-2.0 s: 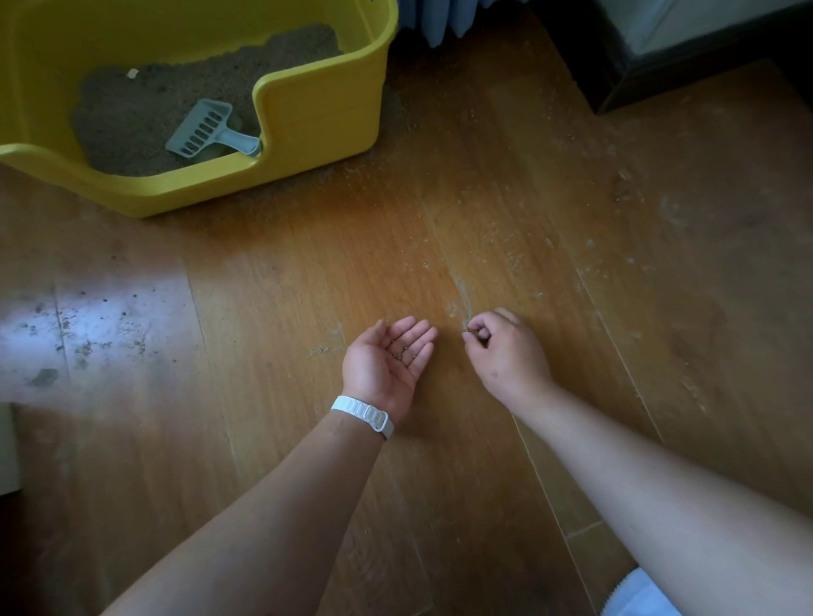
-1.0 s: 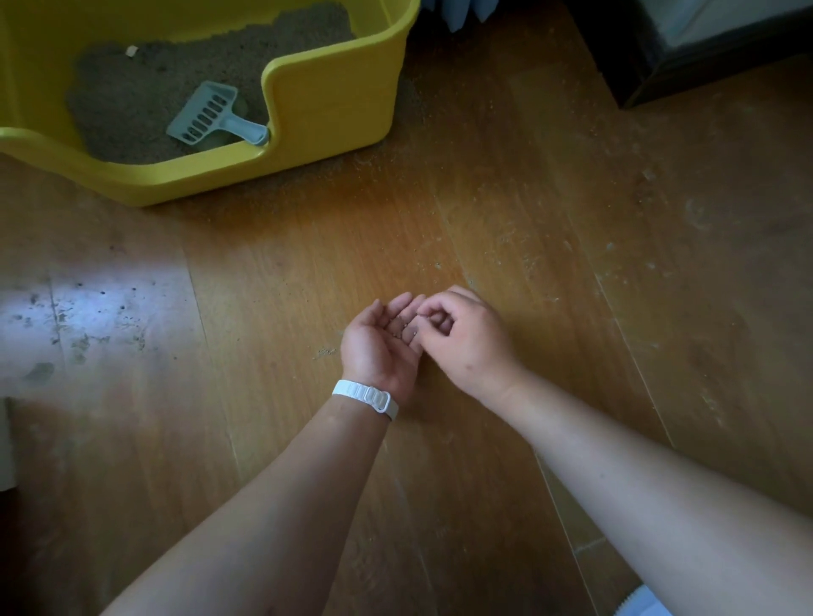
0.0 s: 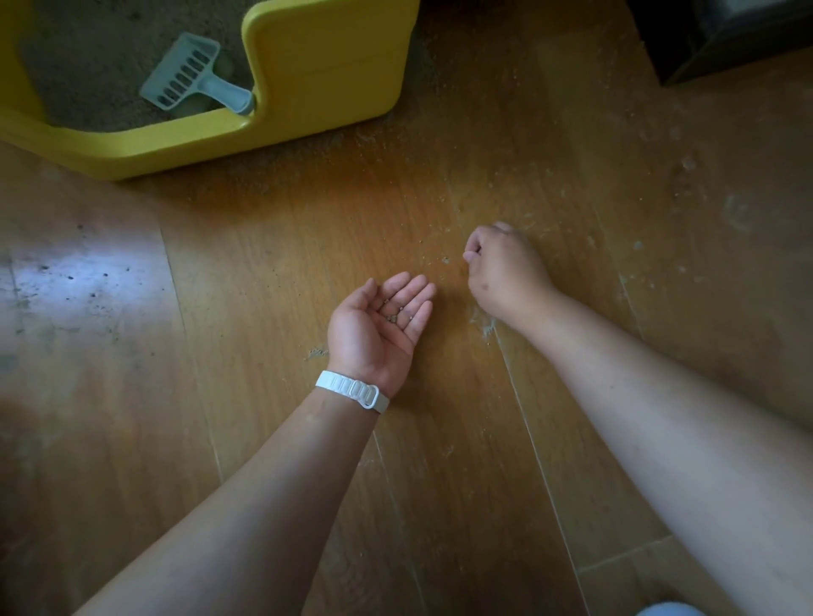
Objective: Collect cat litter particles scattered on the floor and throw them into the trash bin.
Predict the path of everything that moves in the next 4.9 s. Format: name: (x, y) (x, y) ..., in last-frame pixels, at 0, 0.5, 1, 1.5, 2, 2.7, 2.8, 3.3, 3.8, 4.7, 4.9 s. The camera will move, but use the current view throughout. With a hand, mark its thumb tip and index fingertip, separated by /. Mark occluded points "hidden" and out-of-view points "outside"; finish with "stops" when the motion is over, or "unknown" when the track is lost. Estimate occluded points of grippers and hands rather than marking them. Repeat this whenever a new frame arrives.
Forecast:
grey cat litter granules: (393, 311) (395, 309) (384, 308) (352, 306) (360, 315) (370, 328) (368, 328) (372, 331) (371, 332) (376, 331) (379, 331)
left hand: (379, 285)/(415, 279) (379, 281)/(412, 276) (370, 282)/(404, 273) (336, 279)/(371, 267) (345, 288)/(381, 277) (351, 300)/(388, 290) (352, 300)/(390, 291) (355, 303)/(392, 294) (354, 305)/(391, 295) (361, 306)/(397, 297) (364, 306)/(400, 296)
right hand: (477, 251)/(472, 258) (428, 292)/(415, 286) (444, 302)/(465, 248) (406, 260)/(408, 201) (439, 274)/(453, 220) (435, 328)/(452, 270) (422, 314)/(439, 258) (449, 300)/(464, 246) (457, 252)/(448, 235) (433, 246)/(434, 253) (432, 252)/(433, 260)

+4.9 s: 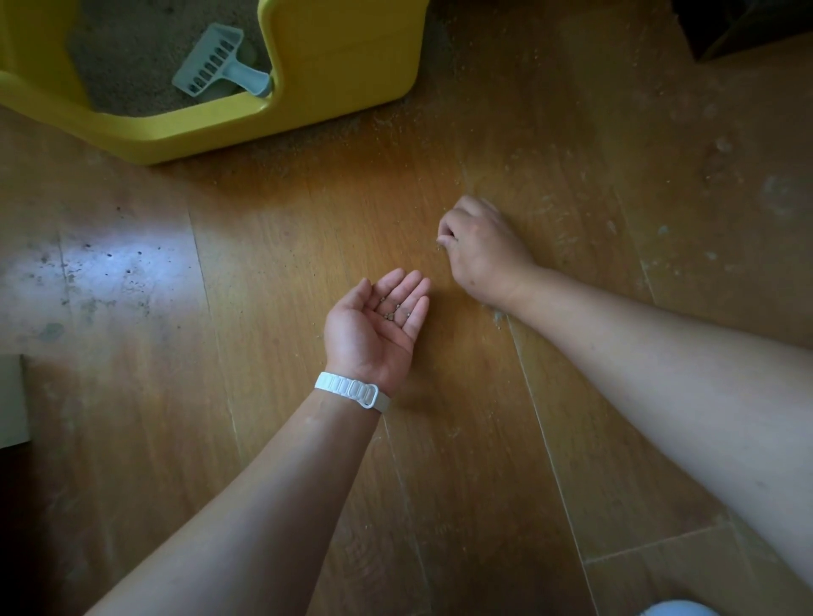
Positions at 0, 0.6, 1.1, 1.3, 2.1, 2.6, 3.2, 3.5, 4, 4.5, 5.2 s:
grey cat litter granules: (389, 310) (382, 278) (364, 291) (367, 293) (376, 295) (375, 302) (410, 321) (405, 322) (417, 330) (432, 271) hidden
left hand: (375, 285)/(410, 277) (365, 245)/(404, 234) (348, 267)/(385, 254) (349, 267)/(387, 256) (358, 269)/(393, 258) (363, 266)/(401, 256) (393, 293)/(430, 286) (389, 291)/(426, 285) (400, 302)/(438, 297) (403, 237)/(455, 225) unknown
right hand: (445, 234)/(446, 243) (398, 273)/(402, 271) (460, 239)/(465, 233) (451, 244)/(454, 237) (448, 230)/(446, 237) (381, 303)/(383, 305) (516, 329)/(520, 329) (500, 326)/(503, 330) (484, 323)/(485, 331) (523, 223)/(511, 222) unknown

